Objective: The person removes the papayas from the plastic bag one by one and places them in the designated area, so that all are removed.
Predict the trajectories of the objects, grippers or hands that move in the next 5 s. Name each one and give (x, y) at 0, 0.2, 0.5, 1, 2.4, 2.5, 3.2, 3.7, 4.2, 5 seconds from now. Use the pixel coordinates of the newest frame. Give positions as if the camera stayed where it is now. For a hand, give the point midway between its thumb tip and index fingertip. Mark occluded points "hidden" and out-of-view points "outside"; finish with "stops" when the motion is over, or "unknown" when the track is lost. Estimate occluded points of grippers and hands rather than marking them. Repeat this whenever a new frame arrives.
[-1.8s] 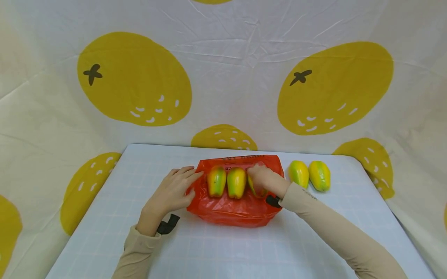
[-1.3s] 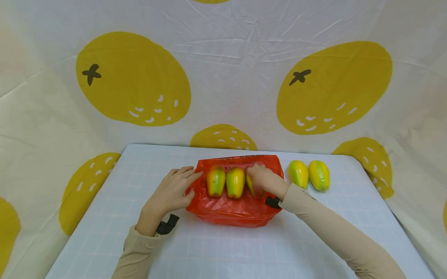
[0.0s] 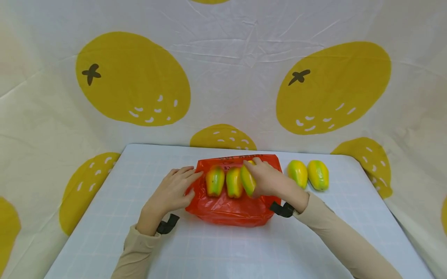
yellow-green papaya: (251, 178) (252, 176) (255, 176) (261, 171) (305, 155) (309, 154) (336, 151) (349, 156) (351, 167) (342, 176)
right hand: (246, 180) (248, 178) (251, 177) (260, 171) (312, 160) (316, 159) (342, 154) (354, 157) (355, 165) (344, 175)

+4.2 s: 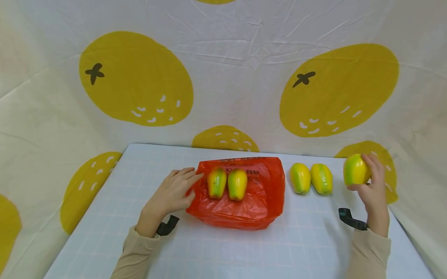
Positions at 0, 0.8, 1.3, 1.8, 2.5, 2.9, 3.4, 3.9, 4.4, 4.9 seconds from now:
yellow-green papaya: (356, 171) (346, 180) (342, 180) stops
right hand: (360, 170) (348, 179) (345, 181) (344, 179) (343, 180) (344, 180) (347, 176) (352, 168) (347, 162) (339, 157)

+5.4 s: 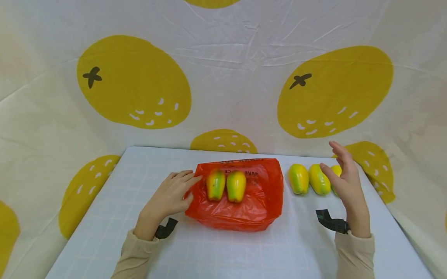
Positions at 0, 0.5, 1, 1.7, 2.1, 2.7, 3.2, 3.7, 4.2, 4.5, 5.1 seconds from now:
right hand: (328, 154) (314, 152) (285, 155) (259, 160) (245, 166) (233, 179) (230, 184) (231, 187) (233, 188) (233, 186) (236, 179)

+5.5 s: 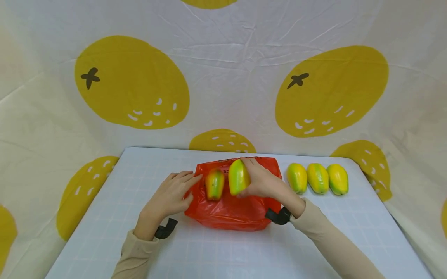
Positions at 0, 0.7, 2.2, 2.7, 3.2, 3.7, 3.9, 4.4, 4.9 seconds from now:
yellow-green papaya: (239, 177) (247, 177) (306, 178) (317, 191) (311, 205) (308, 212) stops
right hand: (238, 177) (247, 178) (312, 181) (324, 195) (317, 207) (313, 211) (312, 213) (314, 214) (309, 211)

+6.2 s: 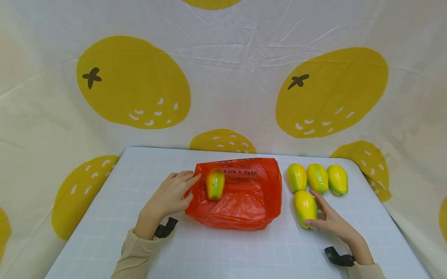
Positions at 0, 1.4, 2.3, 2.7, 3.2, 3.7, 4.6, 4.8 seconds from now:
right hand: (308, 205) (310, 204) (308, 194) (299, 186) (285, 174) (258, 168) (221, 180) (218, 183)

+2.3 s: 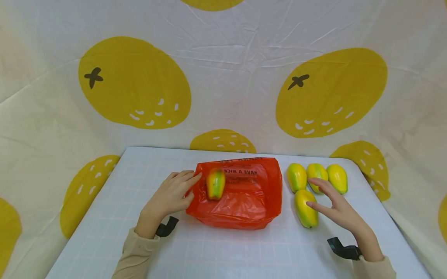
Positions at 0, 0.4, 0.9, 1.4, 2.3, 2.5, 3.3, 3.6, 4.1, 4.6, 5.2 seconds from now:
right hand: (308, 194) (299, 186) (285, 174) (259, 168) (222, 180) (218, 183) (212, 183) (211, 186) (212, 188) (214, 190) (218, 190)

